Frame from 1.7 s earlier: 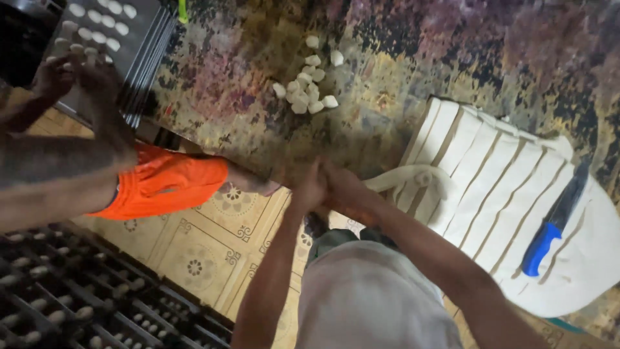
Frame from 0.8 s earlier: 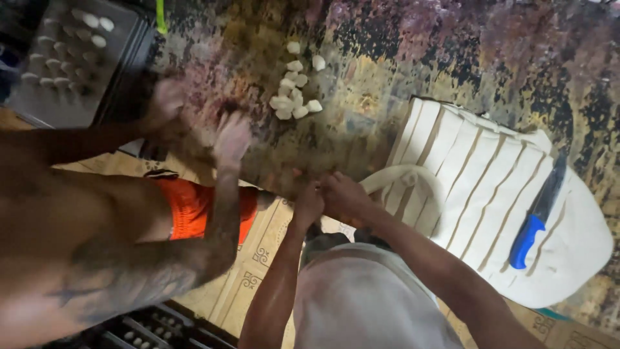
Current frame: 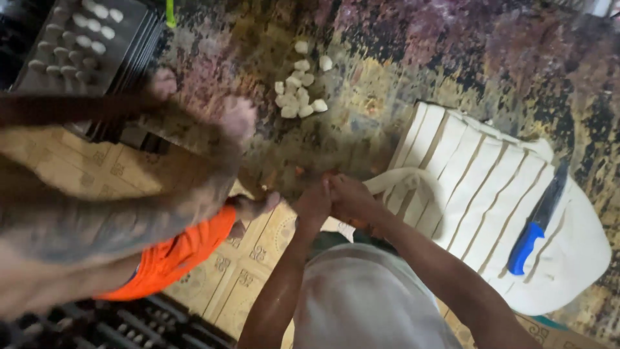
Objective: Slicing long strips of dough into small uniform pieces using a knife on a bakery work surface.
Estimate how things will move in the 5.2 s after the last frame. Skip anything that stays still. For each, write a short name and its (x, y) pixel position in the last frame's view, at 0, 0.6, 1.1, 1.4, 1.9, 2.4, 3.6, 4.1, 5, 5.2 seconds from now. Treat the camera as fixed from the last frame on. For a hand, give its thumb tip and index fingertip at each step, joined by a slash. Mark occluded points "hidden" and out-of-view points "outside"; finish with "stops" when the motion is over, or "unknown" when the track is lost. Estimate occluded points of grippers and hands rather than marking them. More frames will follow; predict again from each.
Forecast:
long dough strip: (399, 175) (400, 180) (403, 184) (404, 182) (413, 181) (396, 190) (402, 194) (392, 195) (388, 198) (344, 191)
left hand: (327, 173)/(330, 190) (334, 194)/(340, 179) (315, 148)/(299, 134) (338, 178)/(336, 181) (341, 178)/(337, 159) (322, 145)/(314, 145) (343, 175)/(340, 191) (337, 184)/(337, 180) (341, 172)/(336, 186) (331, 155)/(328, 171)
right hand: (328, 207)/(324, 180) (329, 211)/(332, 183) (331, 194)/(339, 191) (333, 209)/(334, 183) (329, 192)/(333, 184) (316, 203)/(328, 200) (344, 209)/(350, 200) (338, 200)/(337, 180) (341, 201)/(344, 187) (335, 199)/(343, 191)

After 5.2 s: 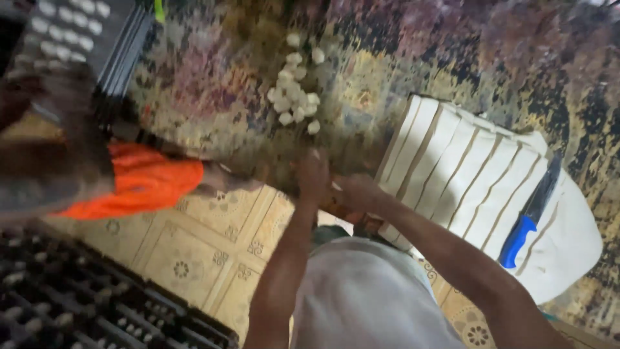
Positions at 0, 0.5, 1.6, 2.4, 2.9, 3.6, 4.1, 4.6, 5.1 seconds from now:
long dough strip: (427, 161) (427, 161) (427, 161) (427, 161) (427, 161) (427, 161) (427, 161) (456, 156) (417, 153)
left hand: (324, 151)/(320, 167) (340, 166)/(337, 179) (322, 158)/(322, 176) (335, 171)/(331, 176) (345, 190)/(341, 190) (340, 162)/(339, 141) (348, 177)/(343, 181) (452, 129)/(456, 109) (401, 156)/(396, 138)
right hand: (329, 195)/(336, 186) (338, 198)/(342, 186) (329, 203)/(330, 181) (340, 214)/(346, 203) (340, 208)/(339, 188) (349, 147)/(350, 156) (347, 199)/(356, 190) (444, 198)/(440, 197) (412, 203)/(427, 197)

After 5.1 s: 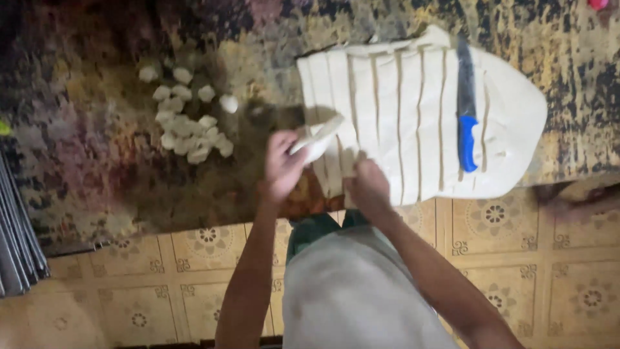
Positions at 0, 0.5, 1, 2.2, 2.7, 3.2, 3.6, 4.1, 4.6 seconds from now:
long dough strip: (320, 136) (271, 207) (324, 160) (314, 159) (327, 159) (327, 157) (323, 160) (328, 156) (331, 160)
left hand: (305, 149)/(290, 136) (241, 223)/(228, 213) (242, 225)/(259, 229) (202, 216)/(199, 217) (242, 217)/(256, 231) (261, 219)/(258, 207) (224, 211)/(236, 224) (250, 212)/(264, 220) (267, 212)/(250, 191)
right hand: (349, 180)/(357, 167) (311, 236)/(306, 222) (272, 250)/(259, 233) (250, 238)/(248, 227) (259, 236)/(261, 219) (259, 220)/(259, 210) (257, 249)/(263, 233) (265, 234)/(261, 214) (251, 214)/(252, 212)

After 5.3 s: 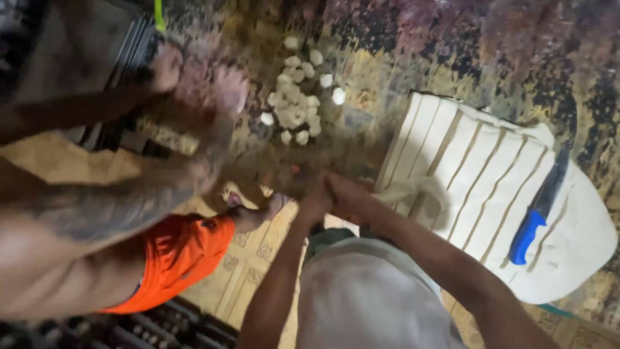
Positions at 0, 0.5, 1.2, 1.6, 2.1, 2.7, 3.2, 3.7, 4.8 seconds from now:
long dough strip: (412, 186) (406, 184) (405, 193) (411, 197) (416, 198) (418, 202) (416, 198) (397, 195) (352, 194)
left hand: (328, 187)/(325, 170) (311, 157)/(306, 161) (319, 151)/(313, 154) (345, 179)/(340, 189) (342, 173)/(331, 152) (335, 143)/(321, 127) (354, 168)/(346, 186) (352, 178)/(346, 185) (343, 160)/(337, 175)
right hand: (325, 190)/(320, 177) (315, 210)/(324, 194) (319, 203)/(329, 195) (340, 207)/(342, 188) (341, 188)/(344, 161) (342, 188)/(348, 178) (355, 198)/(358, 194) (346, 197)/(347, 176) (347, 202)/(354, 199)

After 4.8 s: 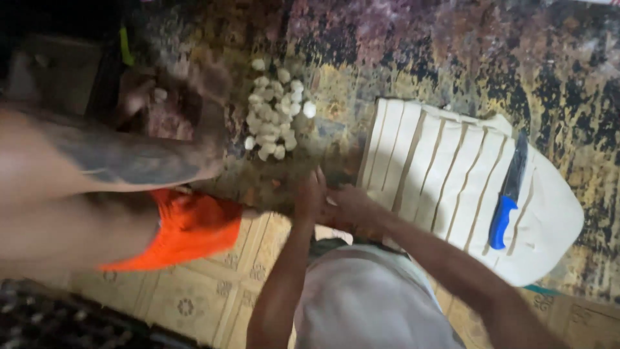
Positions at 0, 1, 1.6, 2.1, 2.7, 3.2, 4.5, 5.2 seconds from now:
long dough strip: (332, 201) (337, 166) (325, 196) hidden hidden (313, 208) hidden hidden
long dough strip: (418, 167) (418, 167) (418, 167) (418, 167) (418, 167) (418, 167) (433, 157) (344, 210)
left hand: (318, 168)/(316, 184) (321, 168)/(308, 149) (310, 154)/(303, 160) (324, 175)/(321, 185) (326, 201)/(330, 192) (302, 155)/(296, 154) (404, 168)/(401, 154) (311, 204)/(309, 196)
right hand: (328, 209)/(335, 205) (333, 166)/(335, 175) (332, 203)/(336, 196) (318, 203)/(322, 199) (328, 215)/(326, 194) (308, 210)/(312, 200) (435, 189)/(451, 175) (373, 238)/(380, 224)

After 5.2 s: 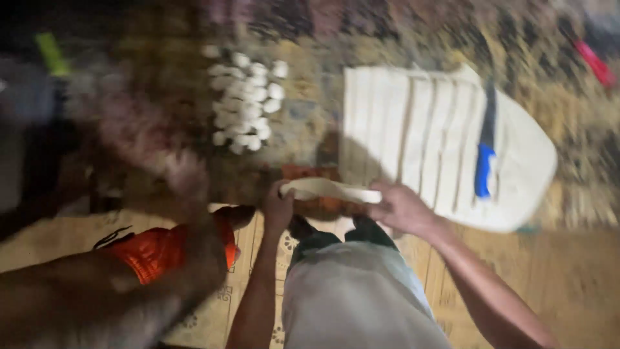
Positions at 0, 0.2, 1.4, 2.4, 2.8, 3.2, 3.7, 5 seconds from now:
long dough strip: (327, 189) (348, 168) (387, 147) (388, 149) (392, 147) (394, 153) stops
left hand: (293, 189)/(289, 182) (296, 185)/(293, 179) (301, 173)/(302, 177) (295, 155)/(288, 160) (315, 181)/(314, 180) (292, 147)/(276, 144) (307, 164)/(302, 164) (318, 167)/(317, 177)
right hand: (363, 211)/(367, 196) (375, 178)/(379, 151) (309, 204)/(310, 183) (315, 204)/(318, 191) (326, 201)/(319, 175) (315, 193)/(309, 179) (312, 194)/(315, 182) (331, 188)/(328, 177)

